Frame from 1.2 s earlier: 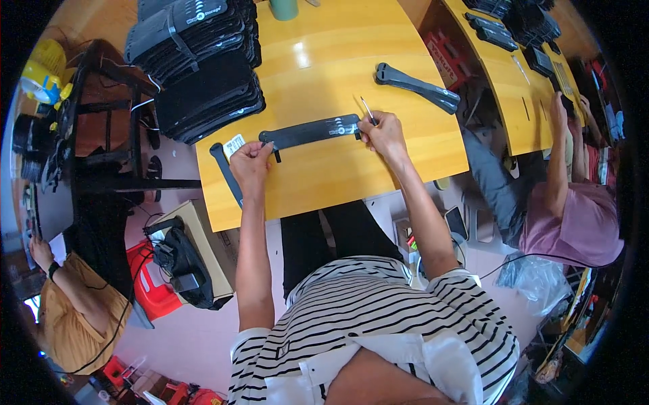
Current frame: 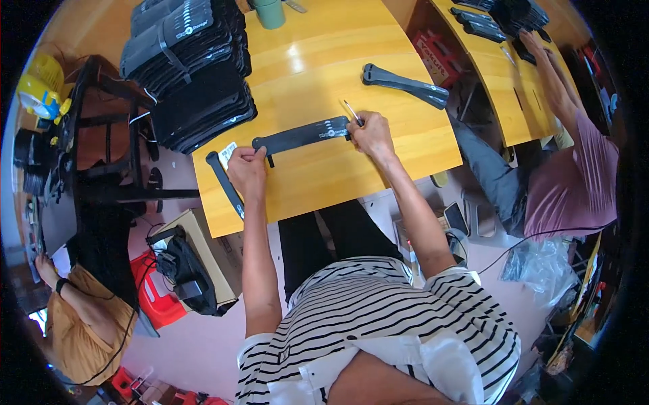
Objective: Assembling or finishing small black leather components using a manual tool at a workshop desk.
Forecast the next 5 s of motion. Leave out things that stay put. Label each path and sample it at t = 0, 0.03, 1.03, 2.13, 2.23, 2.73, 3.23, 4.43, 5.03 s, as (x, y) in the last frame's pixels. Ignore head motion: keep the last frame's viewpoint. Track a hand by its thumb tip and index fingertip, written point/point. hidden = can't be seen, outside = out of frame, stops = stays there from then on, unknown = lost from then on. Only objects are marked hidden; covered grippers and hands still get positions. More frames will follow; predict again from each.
narrow black leather strap with white logo: (225, 183) (225, 183) (225, 183) (234, 211) (236, 211) (212, 208) (208, 213) (200, 227) (205, 226)
yellow-handled hand tool: (357, 118) (358, 119) (411, 93) (304, 223) (293, 224) (373, 171) (295, 238) (307, 248) (298, 251)
left hand: (261, 149)/(254, 153) (259, 150)/(252, 153) (187, 187)/(194, 186) (253, 212)/(250, 213) (259, 212)/(256, 213) (224, 214)/(231, 207) (235, 225)/(237, 212) (244, 233)/(235, 221) (248, 232)/(242, 223)
right hand: (351, 125)/(355, 132) (350, 125)/(354, 132) (418, 76)/(401, 59) (292, 232)/(286, 217) (283, 237)/(278, 221) (371, 149)/(332, 138) (299, 240)/(272, 229) (304, 245)/(274, 226) (298, 244)/(270, 231)

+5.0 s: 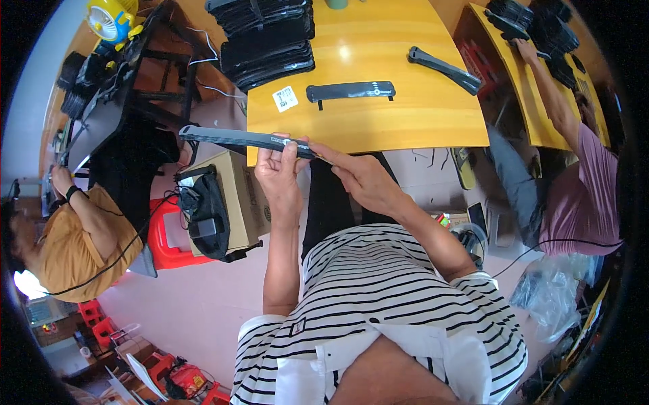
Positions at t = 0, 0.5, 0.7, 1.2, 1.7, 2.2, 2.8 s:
narrow black leather strap with white logo: (248, 139) (250, 140) (249, 144) (242, 153) (245, 140) (254, 133) (266, 128)
yellow-handled hand tool: (333, 165) (335, 164) (335, 164) (345, 181) (335, 165) (351, 169) (353, 170)
left hand: (290, 143)/(286, 136) (301, 147)/(294, 135) (307, 151)/(299, 137) (308, 152)/(299, 138) (312, 152)/(307, 140) (307, 147)/(304, 136) (322, 159)/(315, 139)
right hand: (334, 161)/(313, 138) (340, 169)/(316, 146) (340, 171)/(316, 146) (337, 170)/(314, 147) (338, 170)/(318, 147) (341, 160)/(319, 144) (347, 165)/(326, 151)

